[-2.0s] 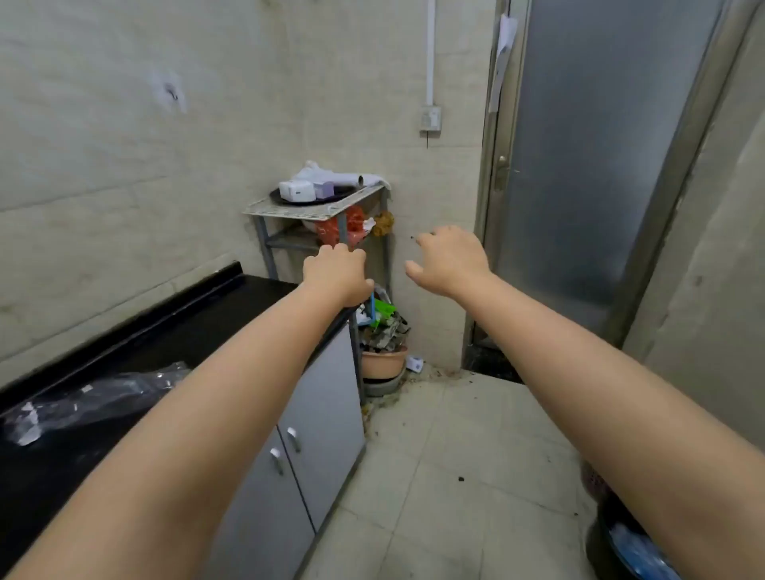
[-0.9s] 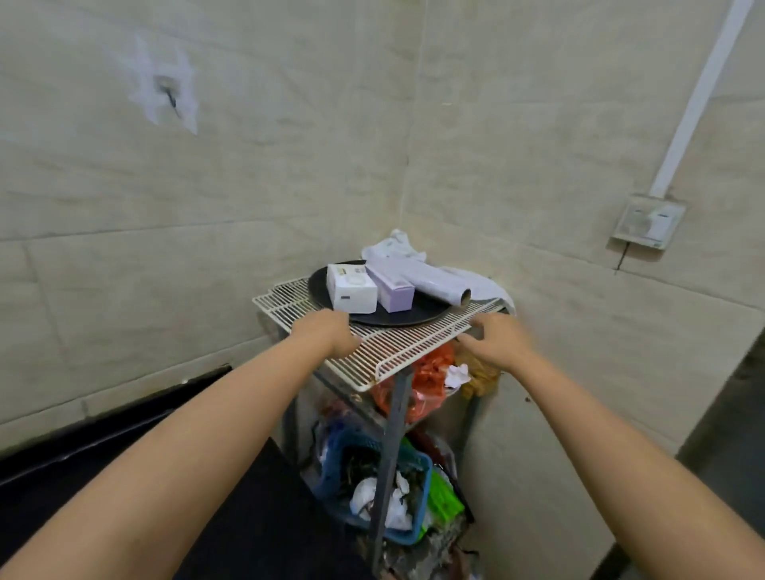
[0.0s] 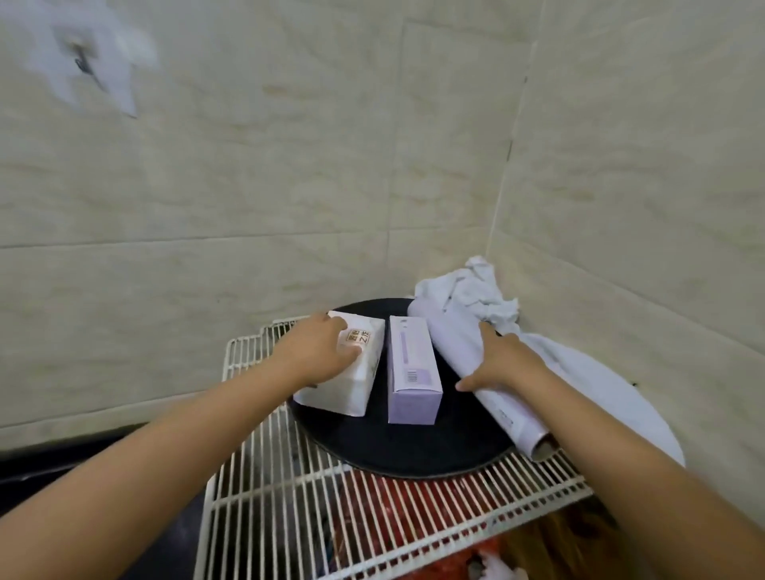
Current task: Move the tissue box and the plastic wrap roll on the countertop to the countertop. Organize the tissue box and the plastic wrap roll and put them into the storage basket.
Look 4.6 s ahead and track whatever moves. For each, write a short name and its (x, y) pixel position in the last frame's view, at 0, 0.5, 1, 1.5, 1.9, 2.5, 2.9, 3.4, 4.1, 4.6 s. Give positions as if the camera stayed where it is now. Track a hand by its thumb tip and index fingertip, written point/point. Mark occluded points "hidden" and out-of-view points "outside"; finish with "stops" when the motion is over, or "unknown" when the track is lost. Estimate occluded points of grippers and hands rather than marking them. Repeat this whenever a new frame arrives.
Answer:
white tissue pack with green and orange print: (343, 365) (347, 362) (320, 333) outside outside outside outside stops
thick plastic wrap roll: (480, 377) (473, 373) (446, 321) (75, 370) outside (1, 574) outside outside stops
white wrapping paper sheet: (480, 377) (473, 373) (446, 321) (74, 370) outside outside outside outside stops
purple and white packaging box: (414, 368) (414, 368) (414, 368) (414, 368) (414, 368) (414, 368) (414, 368) (414, 368) (409, 353) (272, 453)
left hand: (354, 342)/(340, 328) (374, 365)/(344, 318) (332, 330)/(301, 283) outside outside outside outside (271, 433)/(263, 406) (432, 379)/(398, 354) (275, 548)/(209, 510)
right hand: (454, 390)/(479, 322) (459, 393)/(480, 358) (429, 336)/(455, 308) (41, 405)/(87, 356) outside outside outside/(20, 505) (337, 389)/(348, 368) (536, 367)/(536, 351) (359, 465)/(368, 389)

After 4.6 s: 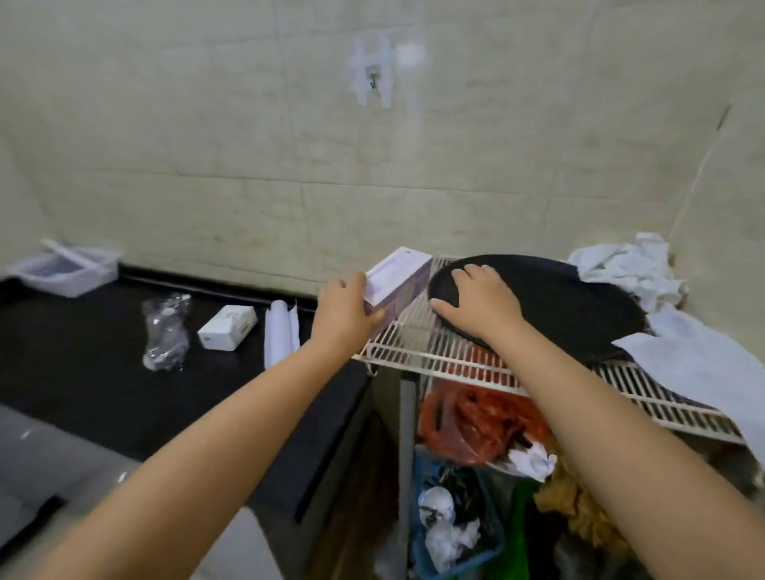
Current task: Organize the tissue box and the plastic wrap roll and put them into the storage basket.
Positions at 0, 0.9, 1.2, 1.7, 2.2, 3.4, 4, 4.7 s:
white tissue pack with green and orange print: (227, 326) (227, 326) (227, 326) (227, 326) (227, 326) (227, 326) (196, 317) outside
purple and white packaging box: (393, 286) (161, 388) (187, 380) (200, 377) (191, 376) stops
left hand: (379, 309)/(360, 286) (121, 410)/(125, 386) (152, 396)/(159, 377) (168, 395)/(178, 376) (172, 333)/(175, 332) (174, 331)/(178, 328) (85, 329)/(85, 325) outside
right hand: (429, 298)/(454, 274) (186, 374)/(210, 358) (197, 371)/(212, 359) (216, 368)/(228, 360) (224, 352)/(238, 349) (222, 326)/(242, 325) (182, 322)/(210, 304) outside

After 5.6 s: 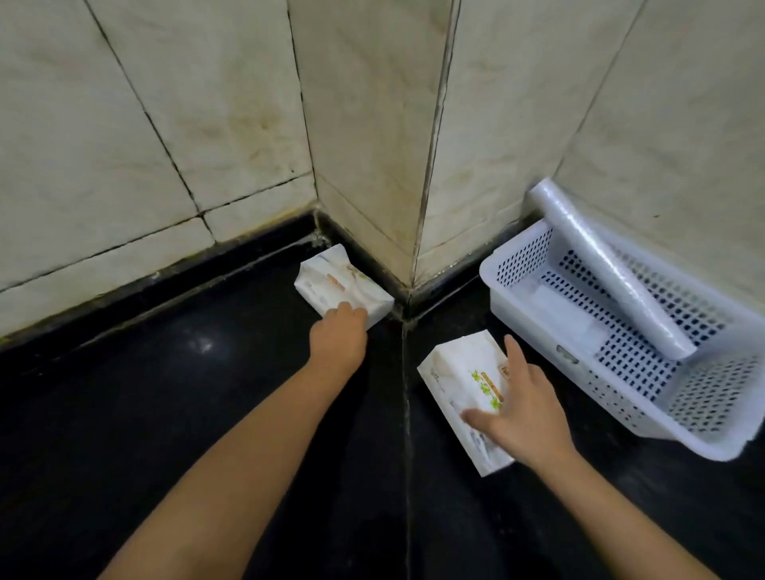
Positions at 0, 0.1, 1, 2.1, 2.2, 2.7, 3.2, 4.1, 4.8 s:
white tissue pack with green and orange print: (472, 398) (465, 392) (339, 283) (349, 292) stops
opened white tissue pack: (343, 287) (339, 286) (294, 318) stops
left hand: (359, 320)/(353, 314) (344, 316)/(338, 314) (290, 368)/(299, 359) unknown
right hand: (456, 412)/(504, 332) (449, 405)/(494, 326) (329, 292)/(343, 267) unknown

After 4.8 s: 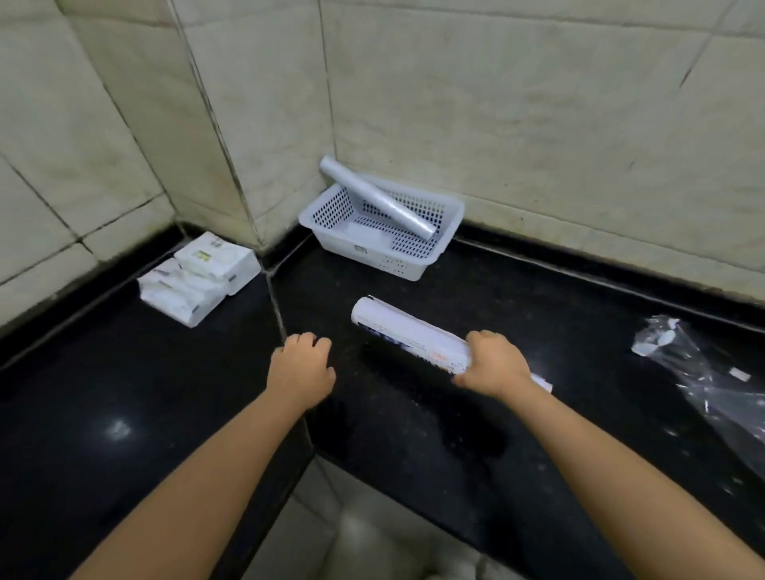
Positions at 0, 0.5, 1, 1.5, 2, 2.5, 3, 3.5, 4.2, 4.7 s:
thick plastic wrap roll: (448, 349) (424, 326) (422, 324) (414, 315) (429, 130) (418, 130) (390, 155) (377, 189) (381, 183) (386, 185)
white wrapping paper sheet: (448, 349) (426, 340) (425, 351) (423, 351) (413, 339) stops
thin shiny plastic wrap roll: (378, 197) (378, 197) (378, 197) (378, 197) (378, 197) (378, 197) (384, 216) (379, 215) (373, 205) (377, 202)
left hand: (331, 363)/(325, 340) (333, 310)/(329, 291) (344, 300)/(342, 282) (346, 288)/(344, 277) (342, 198)/(338, 194) (347, 196)/(358, 167) (349, 205)/(362, 184) (339, 228)/(350, 205) (354, 203)/(360, 180) (364, 225)/(352, 217)
right hand: (453, 377)/(467, 352) (430, 346)/(436, 323) (416, 308)/(417, 294) (409, 333)/(415, 314) (416, 152)/(431, 135) (403, 158)/(417, 143) (386, 173)/(395, 156) (382, 199)/(381, 182) (404, 229)/(402, 215) (423, 241)/(420, 238)

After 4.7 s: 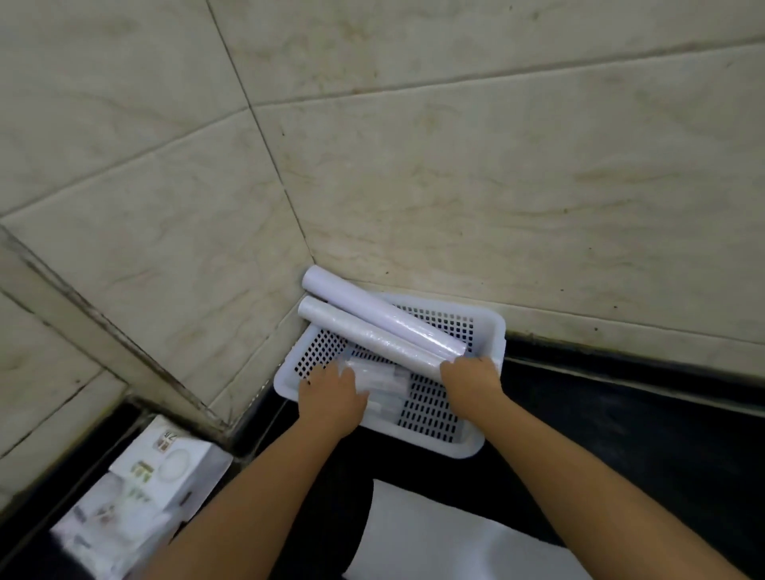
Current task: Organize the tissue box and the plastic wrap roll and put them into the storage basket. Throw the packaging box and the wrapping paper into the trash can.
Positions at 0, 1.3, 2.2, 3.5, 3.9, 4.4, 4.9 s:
right hand: (454, 389)/(449, 378) (421, 350)/(423, 319) (417, 384)/(411, 349) unknown

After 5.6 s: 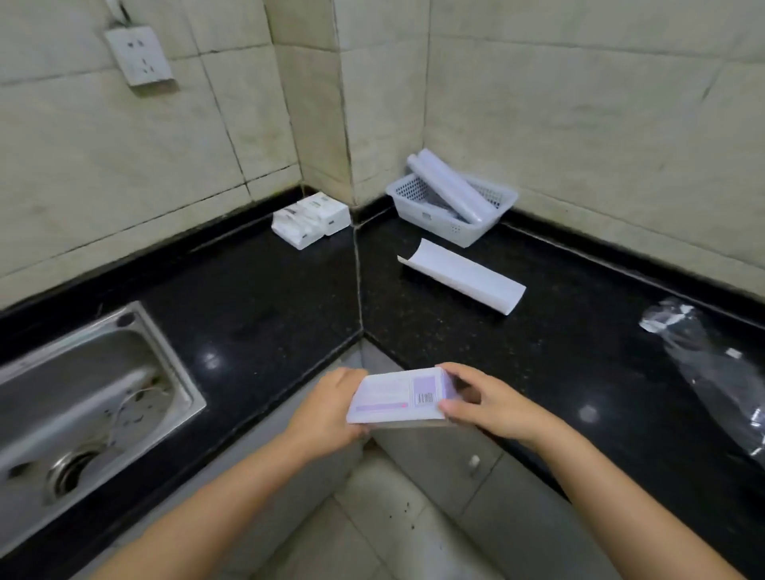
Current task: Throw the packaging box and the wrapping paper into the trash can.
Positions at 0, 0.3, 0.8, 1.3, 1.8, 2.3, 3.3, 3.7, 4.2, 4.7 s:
purple and white packaging box: (400, 398) (342, 367) (307, 311) (308, 309) (299, 299) (295, 307) (302, 316) (305, 319) (300, 290) (302, 289)
small roll of translucent plastic bags: hidden hidden hidden hidden hidden hidden hidden (340, 312) (369, 260) (443, 200)
left hand: (373, 418)/(371, 384) (309, 376)/(312, 349) (282, 326)/(282, 311) (285, 327)/(288, 307) (280, 325)/(277, 301) (276, 333)/(276, 306) (281, 336)/(284, 306) (283, 334)/(288, 305) (280, 303)/(283, 282) (347, 241)/(349, 234)
right hand: (432, 407)/(424, 371) (366, 366)/(362, 350) (326, 304)/(323, 292) (342, 300)/(326, 291) (344, 292)/(332, 275) (311, 307)/(328, 308) (330, 313)/(333, 314) (333, 314)/(329, 320) (395, 258)/(395, 254) (462, 205)/(463, 208)

